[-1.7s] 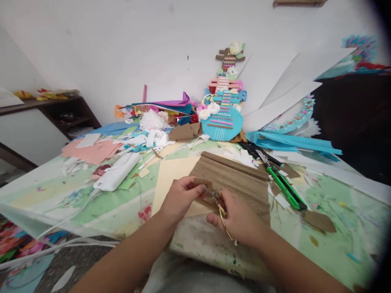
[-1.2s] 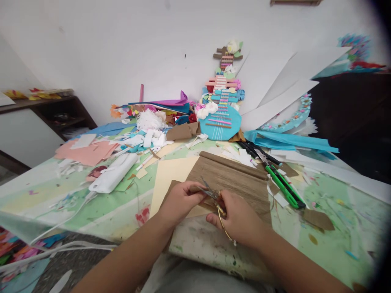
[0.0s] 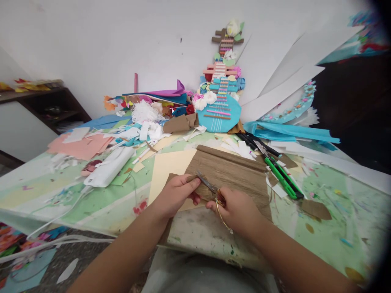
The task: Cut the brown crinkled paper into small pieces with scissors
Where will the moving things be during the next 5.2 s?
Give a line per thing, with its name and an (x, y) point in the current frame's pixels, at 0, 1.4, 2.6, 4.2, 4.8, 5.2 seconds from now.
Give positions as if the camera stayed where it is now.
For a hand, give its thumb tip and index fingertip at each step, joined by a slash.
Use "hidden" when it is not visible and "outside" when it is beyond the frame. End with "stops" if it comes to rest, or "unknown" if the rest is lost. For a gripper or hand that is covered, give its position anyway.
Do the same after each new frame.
gold-handled scissors: (216, 195) (217, 198) (280, 164) hidden (234, 163) (233, 165)
large brown crinkled paper sheet: (232, 173) (233, 175) (221, 183) (221, 183) (233, 184) (233, 186)
brown crinkled paper strip: (172, 179) (163, 225) (139, 204) (140, 210) (181, 209) (121, 216)
small oval brown paper piece: hidden (188, 180) hidden (169, 148) stops
left hand: (203, 182)/(203, 190) (192, 186)/(193, 193) unknown
right hand: (208, 204)/(221, 204) (209, 208)/(223, 213) (257, 165)/(258, 171) unknown

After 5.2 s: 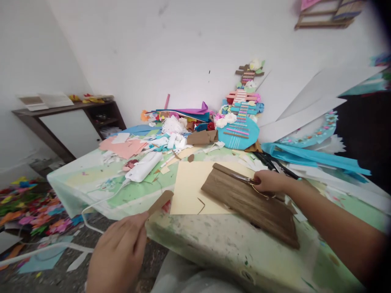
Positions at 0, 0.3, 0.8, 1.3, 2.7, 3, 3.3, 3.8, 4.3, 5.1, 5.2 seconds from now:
gold-handled scissors: (250, 181) (256, 158) (302, 145) hidden (242, 142) (269, 149) (322, 164) (273, 178) (247, 181) (238, 182) (236, 181)
large brown crinkled paper sheet: (249, 202) (241, 176) (280, 158) hidden (286, 161) stops
brown crinkled paper strip: (160, 203) (163, 197) (184, 182) (170, 176) (157, 183) stops
thin bent brown paper sliver: (202, 205) (202, 205) (202, 205) (202, 205) (180, 148) hidden hidden hidden hidden hidden hidden
left hand: (146, 228)/(152, 214) (150, 219)/(156, 208) (172, 202)/(180, 193) (167, 195)/(171, 186) (194, 159)/(195, 164) (209, 136)/(209, 137) (227, 147)/(224, 142) (259, 180)/(256, 183) (242, 183)/(234, 188) (233, 184)/(227, 189) (234, 184)/(228, 189)
right hand: (256, 187)/(258, 188) (259, 165)/(262, 166) (304, 153)/(310, 151) unknown

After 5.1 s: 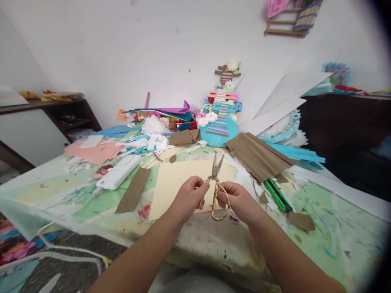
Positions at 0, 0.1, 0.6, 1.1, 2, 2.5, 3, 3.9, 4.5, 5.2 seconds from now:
gold-handled scissors: (214, 180) (213, 179) (201, 170) (219, 187) (227, 189) (241, 192) (246, 199) (260, 198) (249, 196) (249, 196)
brown crinkled paper strip: (133, 190) (133, 190) (133, 190) (133, 190) (137, 187) (197, 199) (198, 217) (201, 221) (194, 213) (194, 213)
left hand: (210, 182)/(204, 188) (211, 182)/(206, 188) (199, 173)/(197, 180) (216, 191)/(218, 186) (141, 182)/(136, 187) (200, 188)/(198, 178) (194, 255)/(200, 227) (197, 252)/(201, 247) (190, 250)/(197, 247) (183, 238)/(181, 229)
right hand: (216, 193)/(219, 199) (215, 191)/(217, 198) (250, 178)/(250, 184) (214, 200)/(206, 193) (226, 193)/(219, 198) (226, 198)/(233, 198) (243, 209)/(249, 203) (260, 205)/(267, 204) (201, 256)/(192, 244) (197, 230)/(195, 233)

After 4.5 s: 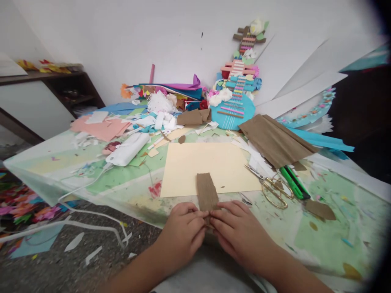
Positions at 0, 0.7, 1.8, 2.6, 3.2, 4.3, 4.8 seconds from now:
brown crinkled paper strip: (207, 194) (206, 194) (205, 194) (207, 197) (239, 234) (229, 184) (228, 181)
left hand: (204, 227)/(211, 225) (196, 216)/(194, 208) (209, 233)/(209, 218) (206, 234)/(212, 218) (227, 221)/(227, 199) (223, 166)/(222, 168) (223, 169)/(220, 167)
right hand: (214, 234)/(205, 222) (210, 210)/(207, 213) (217, 209)/(214, 201) (227, 242)/(222, 217) (236, 210)/(233, 221) (268, 188)/(274, 193) (270, 190)/(275, 195)

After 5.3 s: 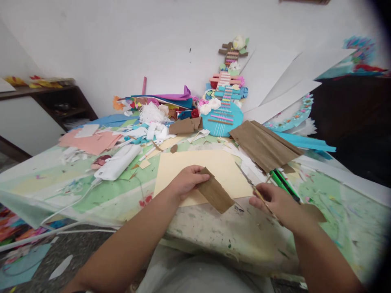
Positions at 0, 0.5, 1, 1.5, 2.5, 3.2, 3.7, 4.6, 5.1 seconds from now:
gold-handled scissors: (255, 190) (233, 196) (229, 195) (229, 196) (228, 195) (228, 190) (229, 181) (225, 191) (235, 178)
brown crinkled paper strip: (215, 192) (217, 196) (216, 198) (215, 195) (212, 196) (215, 199) (219, 209) (218, 202) (218, 203)
left hand: (212, 177)/(210, 174) (214, 181)/(212, 178) (215, 182)/(213, 179) (214, 182)/(213, 180) (210, 174)/(210, 177) (213, 177)/(213, 180) (219, 183)/(217, 185) (214, 178)/(211, 179) (215, 180)/(214, 177)
right hand: (246, 198)/(255, 201) (229, 215)/(231, 203) (225, 216)/(232, 204) (225, 204)/(234, 208) (219, 210)/(233, 208) (221, 198)/(235, 204) (222, 189)/(229, 192) (219, 202)/(231, 204) (221, 192)/(226, 187)

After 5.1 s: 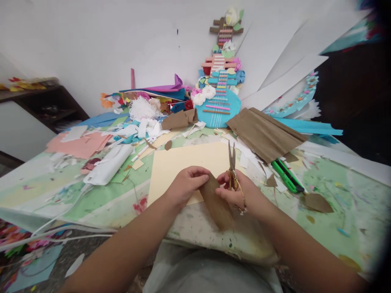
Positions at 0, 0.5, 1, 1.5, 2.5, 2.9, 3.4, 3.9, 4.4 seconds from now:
gold-handled scissors: (233, 173) (234, 170) (232, 173) (236, 176) (218, 185) (220, 184) (217, 183) (223, 182) (233, 174)
brown crinkled paper strip: (216, 202) (221, 193) (217, 186) (204, 183) (204, 184) (206, 186) (205, 186) (205, 186) (206, 194)
left hand: (211, 177)/(210, 174) (209, 175)/(218, 166) (221, 191)/(223, 170) (204, 171)/(201, 165) (208, 175)/(204, 168) (209, 177)/(205, 168) (209, 177)/(207, 170) (209, 176)/(208, 168) (215, 179)/(212, 177)
right hand: (218, 190)/(224, 184) (223, 185)/(227, 181) (222, 188)/(222, 187) (225, 183)/(231, 189) (211, 196)/(224, 197) (211, 195)/(224, 198) (211, 194)/(223, 198) (215, 189)/(227, 196) (217, 187)/(222, 179)

